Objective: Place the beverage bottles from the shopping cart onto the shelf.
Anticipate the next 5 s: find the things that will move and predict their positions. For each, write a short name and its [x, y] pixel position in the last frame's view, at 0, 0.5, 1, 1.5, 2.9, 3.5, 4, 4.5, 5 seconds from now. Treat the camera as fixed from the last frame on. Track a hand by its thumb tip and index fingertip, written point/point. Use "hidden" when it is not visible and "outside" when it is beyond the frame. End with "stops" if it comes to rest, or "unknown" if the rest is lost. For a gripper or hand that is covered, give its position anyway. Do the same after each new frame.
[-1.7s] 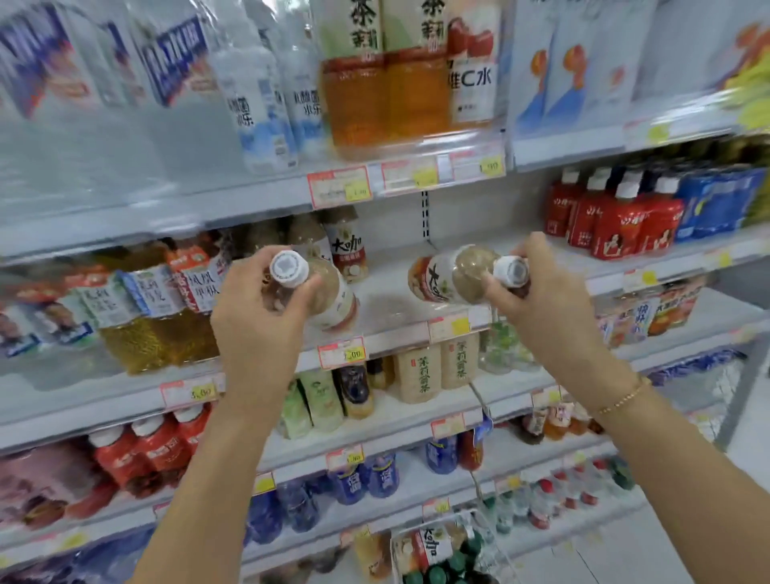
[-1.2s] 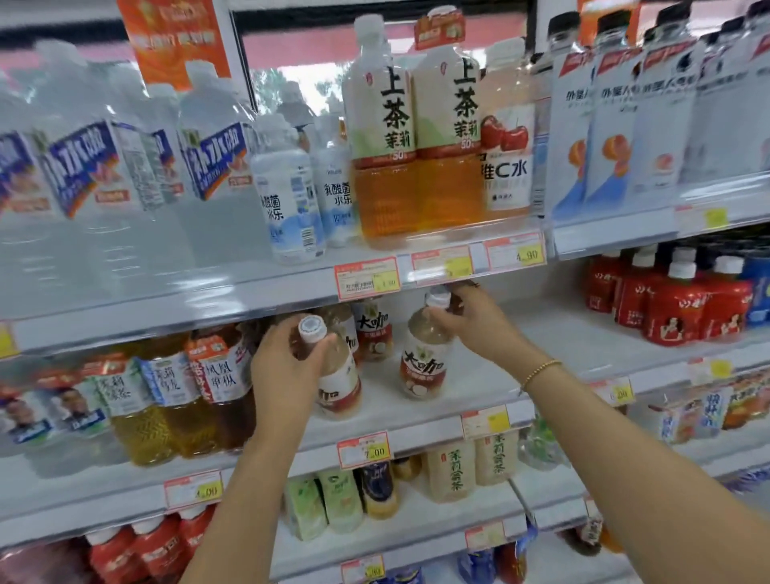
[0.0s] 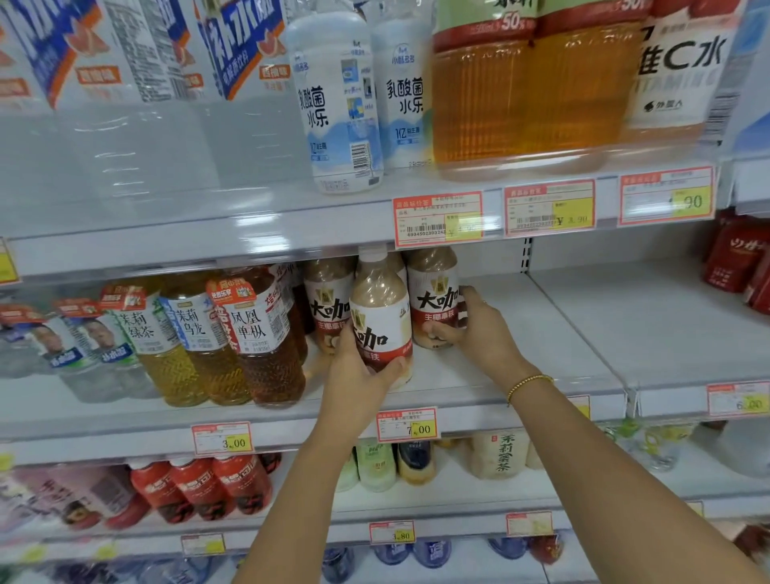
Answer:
coconut latte bottle with white cap: [381, 319] [329, 315] [326, 311] [322, 327] stops
coconut latte bottle with white cap: outside outside outside outside outside outside [437, 455] [405, 306] [406, 311]
dark coffee bottle with green cap: outside outside outside outside outside outside outside [568, 344] [488, 317]
left hand: [405, 361]/[370, 317] [365, 356]/[309, 332] [359, 355]/[307, 337] outside outside outside [509, 530]/[427, 439] [452, 322]/[384, 290] [440, 346]/[394, 326]
right hand: [423, 325]/[448, 296] [422, 326]/[450, 303] [425, 332]/[451, 310] [518, 562]/outside outside outside outside [570, 336]/[584, 302] [476, 289]/[490, 264]

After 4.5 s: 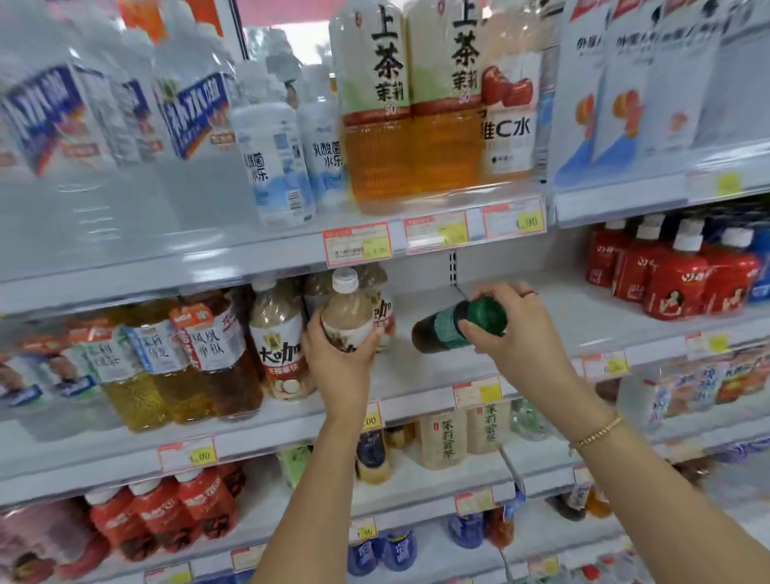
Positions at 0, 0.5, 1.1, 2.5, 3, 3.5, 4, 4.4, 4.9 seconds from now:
coconut latte bottle with white cap: [348, 319] [352, 321] [331, 327] stops
dark coffee bottle with green cap: [455, 326] [408, 311] [407, 313] [412, 282] [400, 276] [408, 273] stops
left hand: [382, 325]/[326, 305] [377, 348]/[339, 335] [358, 361]/[310, 353] [415, 374]/[394, 387] [417, 372]/[394, 386] [415, 377]/[405, 366] outside outside outside
right hand: [461, 322]/[467, 297] [398, 297]/[408, 276] [381, 323]/[400, 296] [403, 287]/[415, 272] [401, 295]/[405, 286] [425, 299]/[425, 306] outside outside outside

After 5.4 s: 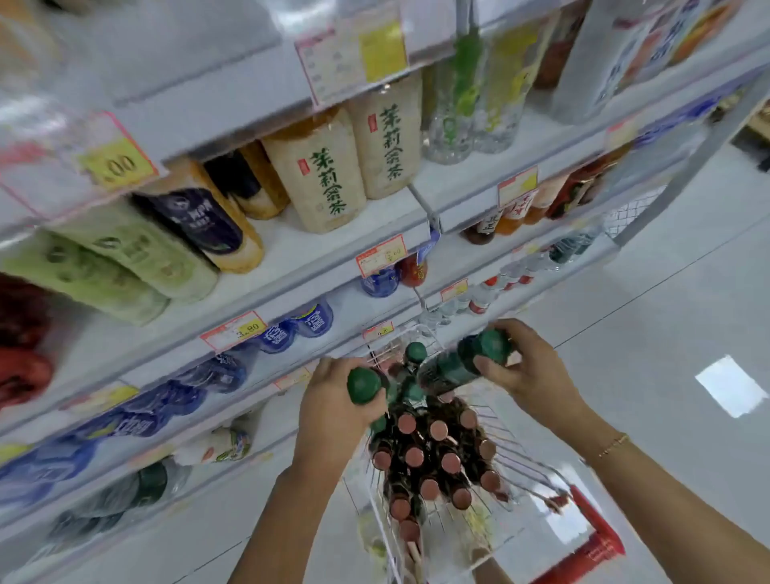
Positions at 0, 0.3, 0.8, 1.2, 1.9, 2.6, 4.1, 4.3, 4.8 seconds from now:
dark coffee bottle with green cap: [373, 387] hidden hidden hidden outside outside outside outside outside
dark coffee bottle with green cap: [461, 362] [602, 180] outside outside outside outside outside stops
left hand: [381, 396]/[367, 369] [353, 275]/[312, 180] unknown
right hand: [471, 360]/[482, 334] [707, 188]/[767, 89] unknown

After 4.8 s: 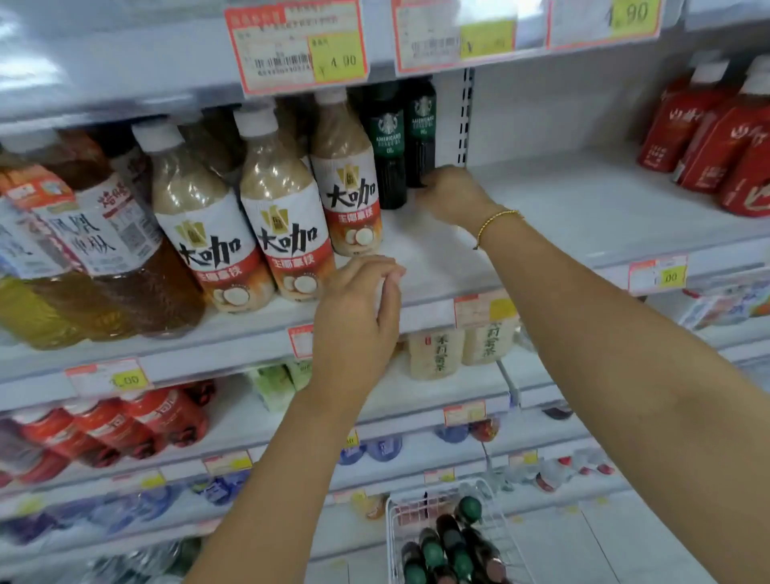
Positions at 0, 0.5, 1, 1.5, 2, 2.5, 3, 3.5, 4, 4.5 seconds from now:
dark coffee bottle with green cap: [432, 551] [432, 551] [433, 535] [429, 524] [423, 529] [439, 346] [449, 196] [463, 188] [434, 183] [424, 184]
dark coffee bottle with green cap: [467, 514] [467, 514] [460, 499] [459, 504] [500, 529] [759, 395] [575, 170] [512, 173] [471, 161] [434, 155]
left hand: [389, 270]/[397, 268] outside/[417, 571] [432, 558]/[432, 534] [432, 553]/[425, 525] [432, 546]/[417, 511] [445, 325]/[409, 253] [470, 156]/[443, 107] [489, 179]/[465, 142] [449, 212]/[420, 224] [440, 217]/[413, 219]
right hand: [417, 188]/[424, 193] [488, 516]/[489, 517] [473, 525]/[469, 491] [489, 540]/[471, 504] [496, 536]/[506, 505] [731, 342]/[740, 284] [565, 161]/[571, 113] [488, 189]/[498, 135] [464, 199]/[474, 165] [423, 177]/[437, 159]

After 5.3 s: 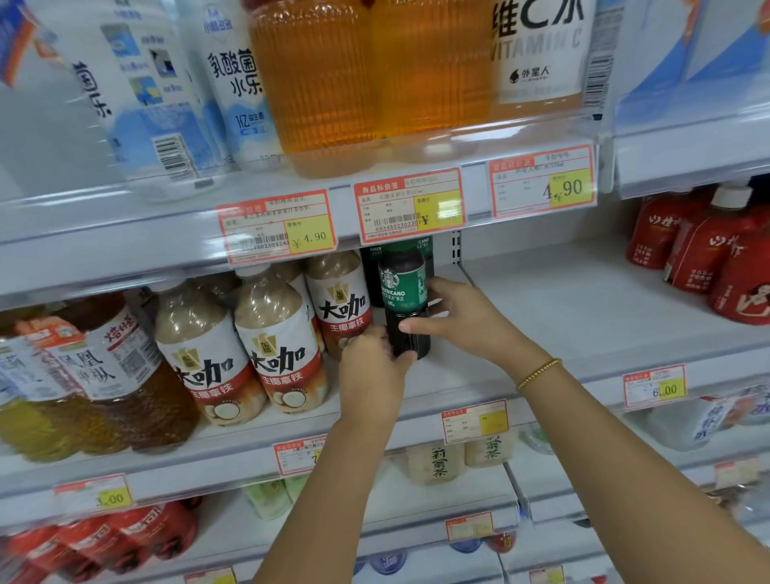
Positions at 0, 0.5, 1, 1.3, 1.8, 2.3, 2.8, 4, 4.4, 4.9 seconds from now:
dark coffee bottle with green cap: [405, 299] [388, 287] [385, 280] [379, 292] hidden hidden hidden hidden hidden hidden
dark coffee bottle with green cap: outside outside outside outside outside outside outside [431, 341] [414, 329] [399, 326]
dark coffee bottle with green cap: outside outside outside outside outside outside outside [580, 325] [485, 304] [452, 301]
left hand: [414, 349]/[396, 336] [402, 381]/[392, 387] [389, 382]/[390, 386] [397, 538]/outside outside outside outside [447, 327]/[427, 282] [413, 282]/[403, 249] [433, 325]/[405, 293]
right hand: [400, 327]/[403, 290] [387, 310]/[406, 280] [388, 303]/[403, 278] [441, 405]/[457, 424] outside outside outside [596, 326]/[603, 274] [500, 271]/[493, 237] [429, 310]/[440, 258]

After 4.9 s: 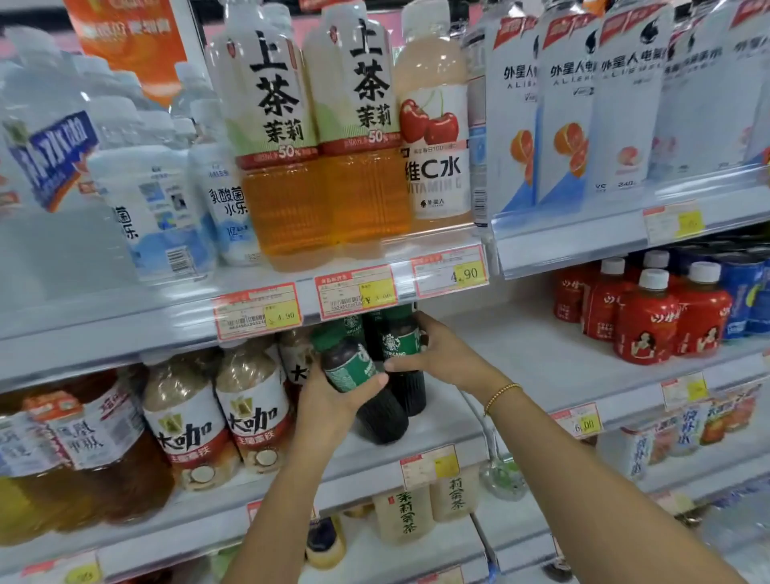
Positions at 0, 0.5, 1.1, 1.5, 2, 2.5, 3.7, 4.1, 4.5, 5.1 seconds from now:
dark coffee bottle with green cap: [360, 383] [350, 382] [346, 382] [345, 382] [346, 379] [362, 358] [358, 399] stops
dark coffee bottle with green cap: [403, 359] [400, 350] [383, 339] [381, 338] [380, 329] [380, 329] hidden hidden hidden hidden
left hand: [386, 380]/[363, 354] [370, 387]/[346, 348] [356, 394]/[335, 357] [355, 395]/[337, 357] [355, 395]/[338, 370] [359, 417]/[352, 388] outside outside outside outside
right hand: [384, 367]/[392, 323] [386, 379]/[402, 342] [380, 367]/[394, 333] [377, 367]/[395, 334] [375, 380]/[373, 352] [363, 401]/[368, 358] outside outside outside outside

